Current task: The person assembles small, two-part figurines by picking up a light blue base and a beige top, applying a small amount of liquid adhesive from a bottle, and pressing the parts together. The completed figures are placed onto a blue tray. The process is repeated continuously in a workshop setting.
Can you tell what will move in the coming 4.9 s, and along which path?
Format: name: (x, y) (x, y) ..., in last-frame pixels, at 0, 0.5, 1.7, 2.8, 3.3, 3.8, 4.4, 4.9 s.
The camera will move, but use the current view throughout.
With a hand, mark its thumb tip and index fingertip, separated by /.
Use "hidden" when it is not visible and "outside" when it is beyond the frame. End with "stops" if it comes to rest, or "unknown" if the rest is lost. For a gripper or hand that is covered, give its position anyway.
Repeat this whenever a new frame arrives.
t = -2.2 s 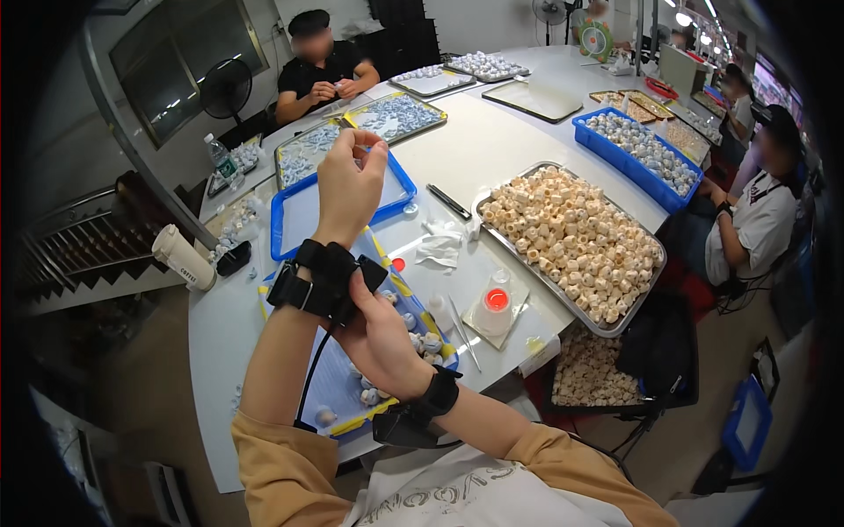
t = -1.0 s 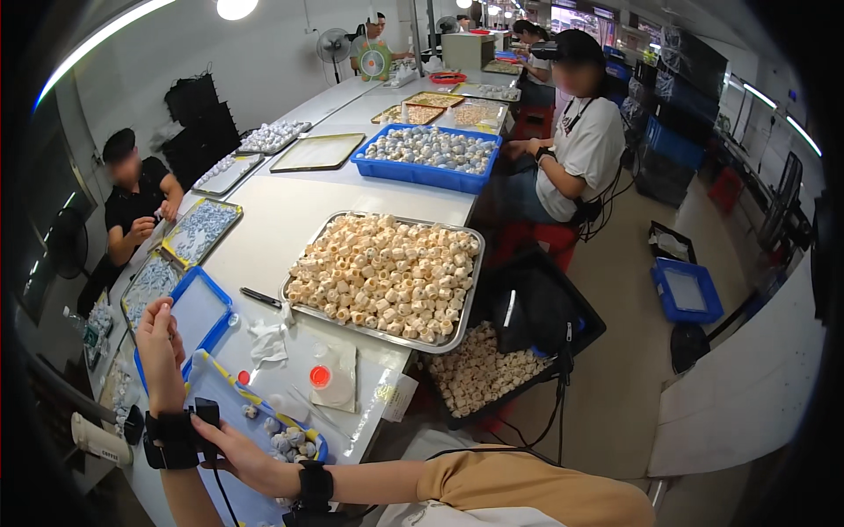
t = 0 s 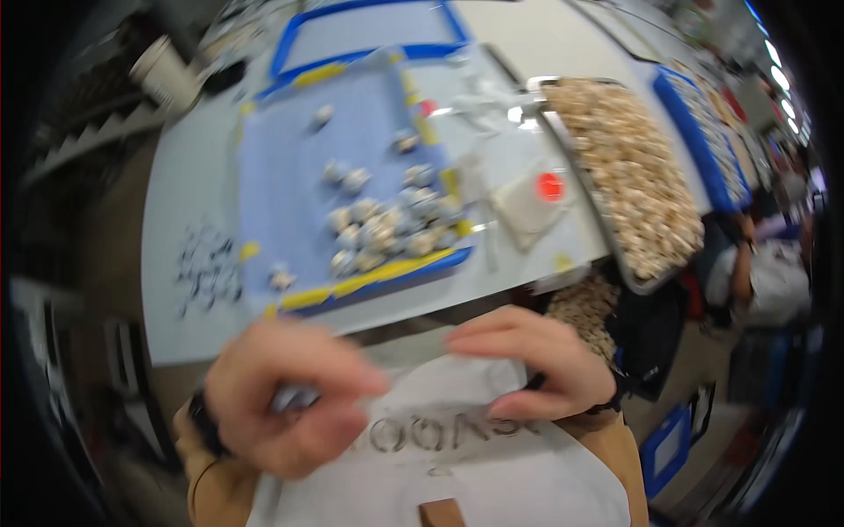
small light blue figurine shell: (295, 397) hidden hidden hidden (545, 98) hidden hidden hidden
left hand: (352, 407)/(364, 362) (425, 382)/(421, 353) (373, 314)/(384, 324) (402, 145)/(407, 177) (622, 73)/(616, 94) (541, 58)/(549, 74) outside outside
right hand: (482, 411)/(452, 343) (487, 362)/(467, 323) (435, 308)/(412, 286) (411, 372)/(434, 242) (401, 300)/(412, 230) (395, 260)/(405, 201) (318, 230)/(376, 102) (369, 179)/(422, 76)

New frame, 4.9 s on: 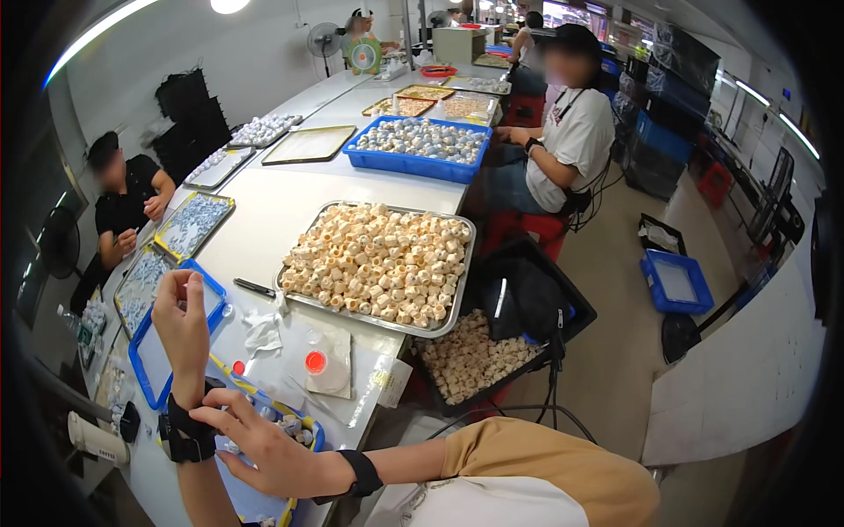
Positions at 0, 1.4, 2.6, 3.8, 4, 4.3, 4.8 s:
small light blue figurine shell: hidden (197, 422) (247, 520) (300, 496) (310, 491) hidden hidden
left hand: (192, 275)/(194, 283) (205, 392)/(208, 386) (230, 517)/(227, 499) (271, 513)/(276, 497) (335, 503)/(326, 470) (411, 469)/(385, 439) (404, 463)/(388, 445)
right hand: (228, 454)/(196, 409) (247, 512)/(221, 466) outside (376, 304)/(365, 300) (330, 353)/(309, 350) (267, 433)/(260, 430) (274, 425)/(264, 419)

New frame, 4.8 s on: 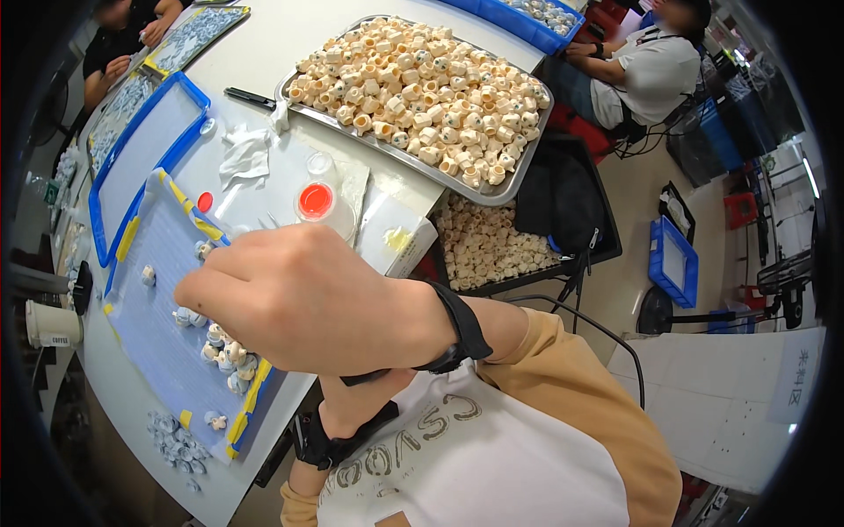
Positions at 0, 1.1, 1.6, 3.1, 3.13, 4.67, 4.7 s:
small light blue figurine shell: hidden hidden (263, 453) (264, 407) (261, 408) (157, 444) (152, 440)
left hand: (406, 369)/(392, 341) (406, 380)/(387, 341) (258, 462)/(252, 436) (254, 434)/(262, 409) (261, 431)/(271, 403) (155, 448)/(125, 404) (148, 447)/(123, 402)
right hand: (236, 307)/(220, 297) (244, 390)/(243, 374) (455, 168)/(447, 144) (334, 390)/(293, 386) (301, 411)/(258, 407) (314, 423)/(291, 416) (317, 425)/(295, 416)

